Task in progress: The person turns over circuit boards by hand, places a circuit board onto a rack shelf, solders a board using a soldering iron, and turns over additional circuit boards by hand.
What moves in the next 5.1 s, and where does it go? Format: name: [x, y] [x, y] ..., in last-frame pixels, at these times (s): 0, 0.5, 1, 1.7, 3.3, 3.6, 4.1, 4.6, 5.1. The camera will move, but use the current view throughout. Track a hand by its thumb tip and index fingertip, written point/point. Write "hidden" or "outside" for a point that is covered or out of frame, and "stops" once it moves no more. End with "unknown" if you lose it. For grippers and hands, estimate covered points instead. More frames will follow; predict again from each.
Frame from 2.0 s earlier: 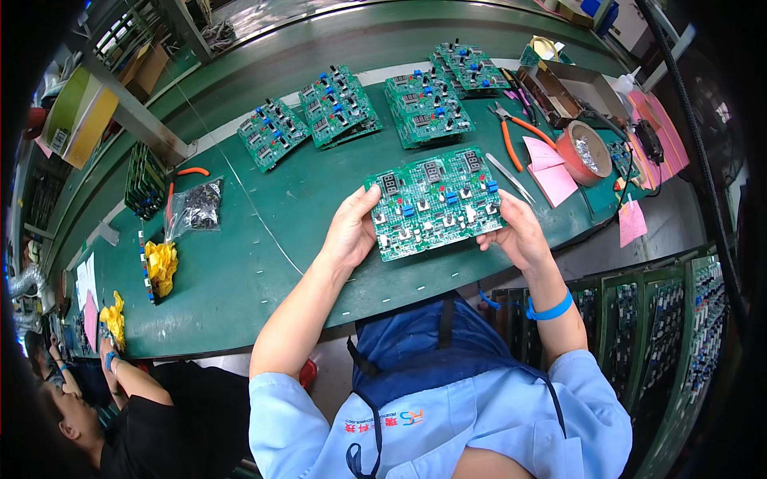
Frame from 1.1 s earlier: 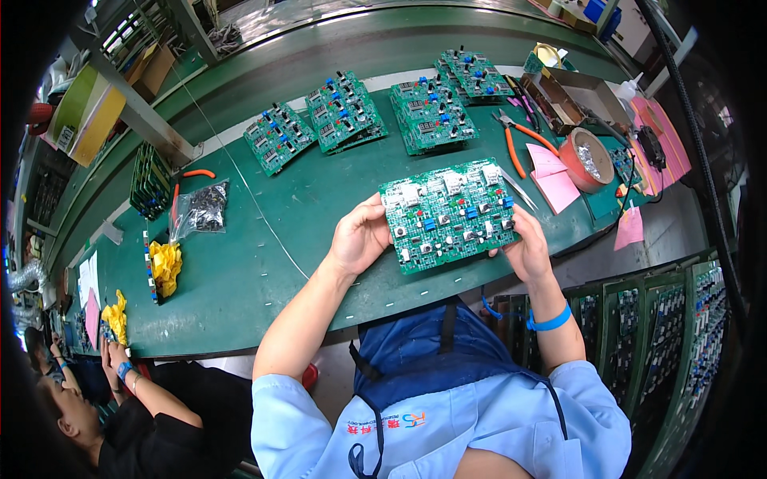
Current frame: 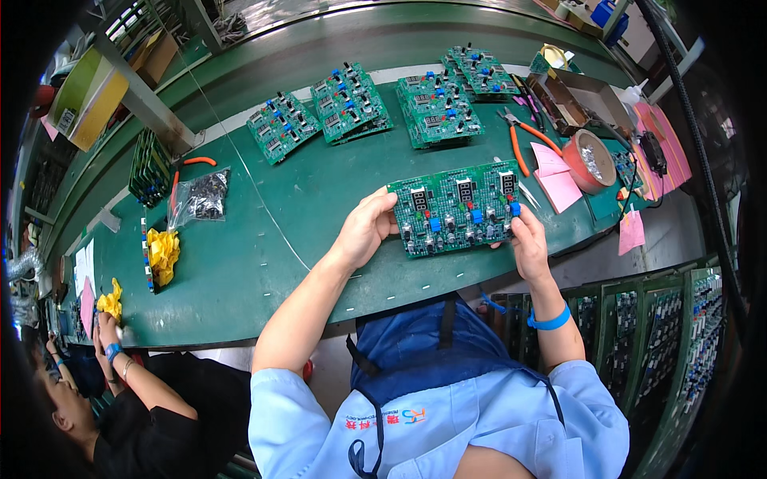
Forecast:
green circuit board with three digit displays: [455, 211] [449, 209] [437, 184] [441, 182] [296, 166] [297, 169] [350, 189] [368, 196] [371, 195]
left hand: [393, 193]/[416, 192] [371, 166]/[414, 186] [389, 193]/[402, 176] [381, 198]/[401, 174] [246, 215]/[253, 190] [247, 218]/[254, 194] [294, 225]/[304, 199] [313, 228]/[325, 207] [317, 229]/[328, 203]
right hand: [515, 217]/[500, 208] [506, 219]/[492, 210] [503, 181]/[483, 186] [514, 184]/[486, 183] [506, 382]/[484, 376] [470, 354]/[458, 351] [455, 181]/[461, 174] [437, 195]/[427, 183] [440, 197]/[429, 187]

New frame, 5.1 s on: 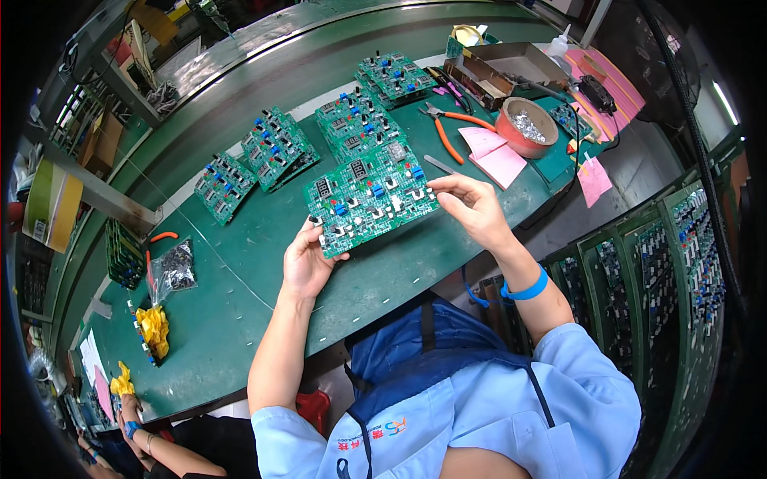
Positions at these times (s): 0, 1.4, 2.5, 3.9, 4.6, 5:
green circuit board with three digit displays: [372, 195] [410, 179] [278, 99] hidden hidden hidden
green circuit board with three digit displays: [273, 146] [273, 146] [273, 146] [273, 146] [273, 146] [426, 146]
left hand: [317, 230]/[328, 203] [355, 199]/[370, 175] [215, 438]/[217, 412] [364, 215]/[367, 210] [413, 200]/[421, 201] [422, 199]/[430, 200]
right hand: [440, 198]/[429, 187] [475, 176]/[458, 168] [335, 65]/[314, 56] [487, 200]/[484, 181] [436, 179]/[426, 165] [424, 184]/[419, 163]

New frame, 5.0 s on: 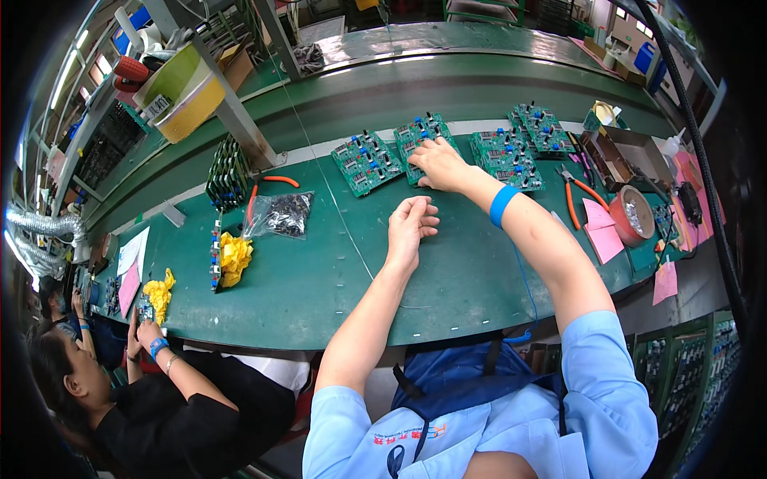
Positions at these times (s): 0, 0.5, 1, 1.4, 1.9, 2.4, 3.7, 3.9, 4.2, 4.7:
green circuit board with three digit displays: [425, 146] [433, 116] [431, 222] [421, 216] [429, 211] [397, 215] [380, 216] [383, 217] [392, 214] [418, 213]
left hand: [421, 199]/[429, 200] [421, 190]/[428, 190] [370, 186]/[405, 192] [374, 213]/[387, 196] [380, 215]/[391, 193] [331, 213]/[352, 206] [327, 242]/[340, 212] [338, 247]/[348, 214] [350, 237]/[359, 210] [374, 221]/[388, 204]
right hand: [424, 184]/[418, 163] [430, 151]/[426, 148] [476, 275]/[453, 265] [492, 247]/[478, 223] [494, 199]/[472, 190] [453, 184]/[431, 181] [437, 181]/[417, 174] [436, 178]/[418, 173] [442, 177]/[425, 173] [463, 182]/[448, 180]

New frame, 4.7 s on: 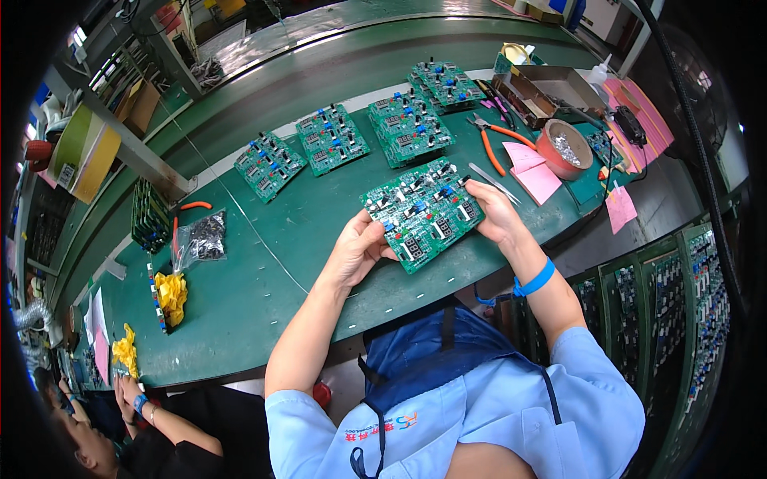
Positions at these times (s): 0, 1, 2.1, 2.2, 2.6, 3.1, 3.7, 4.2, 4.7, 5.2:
green circuit board with three digit displays: [423, 213] [422, 209] [422, 206] [422, 206] [422, 207] [422, 207] [422, 207] [422, 207] [420, 208] [413, 202]
left hand: [378, 219]/[393, 204] [355, 203]/[387, 199] [375, 222]/[387, 196] [381, 229]/[389, 197] [379, 232]/[386, 198] [374, 231]/[383, 198] unknown
right hand: [467, 184]/[453, 181] [475, 179]/[458, 180] [475, 183]/[458, 180] [476, 183]/[459, 180] [478, 185]/[461, 180] [479, 186]/[461, 182] [485, 183]/[462, 184] [480, 199]/[457, 184] [476, 204]/[453, 183] [471, 195]/[453, 178]

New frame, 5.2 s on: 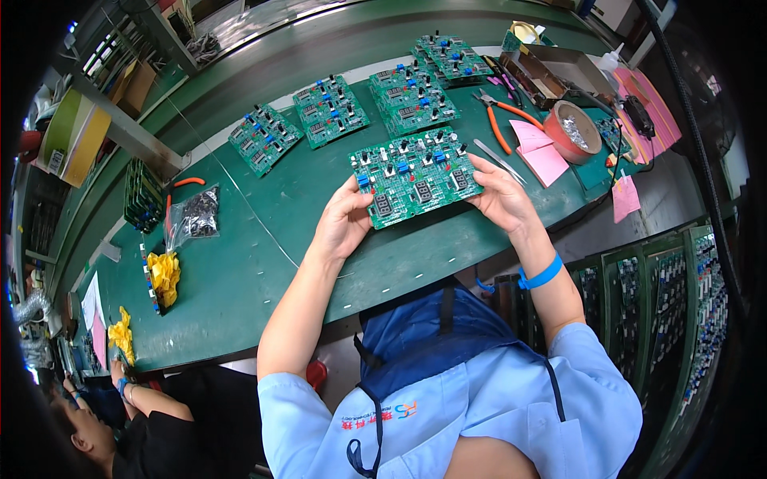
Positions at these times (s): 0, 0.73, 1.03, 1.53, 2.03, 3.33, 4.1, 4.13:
left hand: [372, 196]/[382, 167] [367, 194]/[380, 166] [364, 195]/[377, 168] [365, 198]/[376, 167] [375, 201]/[384, 167] [359, 176]/[362, 168] [355, 182]/[358, 173] [355, 182]/[359, 173]
right hand: [478, 172]/[459, 154] [480, 168]/[460, 150] [481, 168]/[460, 151] [485, 164]/[461, 153] [483, 171]/[462, 161] [484, 188]/[480, 164] stops

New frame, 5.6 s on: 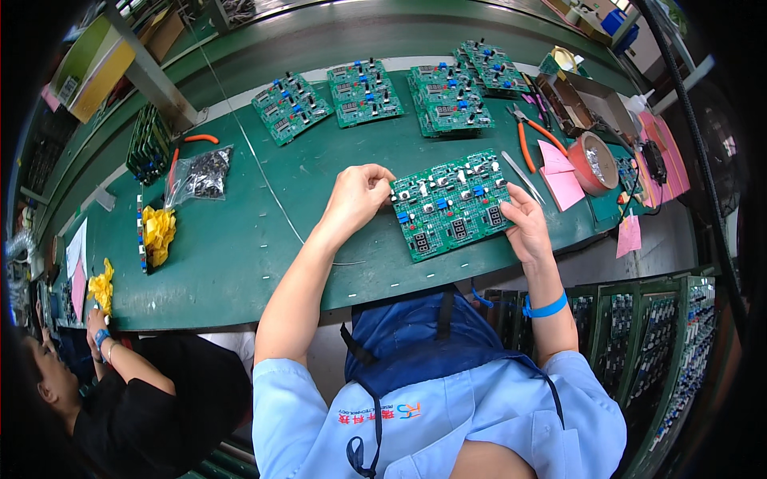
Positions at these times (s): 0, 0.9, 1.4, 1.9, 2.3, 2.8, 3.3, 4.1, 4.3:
green circuit board with three digit displays: [452, 205] [451, 202] [456, 191] [452, 196] [443, 170] [438, 177] stops
left hand: [383, 183]/[390, 184] [337, 147]/[340, 139] [368, 169]/[371, 137] [416, 208]/[435, 193] [410, 188]/[405, 163] [403, 178]/[406, 168] [404, 179]/[409, 170] [413, 194]/[409, 175] [411, 189]/[408, 173]
right hand: [503, 203]/[497, 182] [503, 209]/[498, 186] [508, 202]/[502, 178] [512, 196]/[493, 178] [514, 187]/[500, 157] [507, 189]/[489, 175] stops

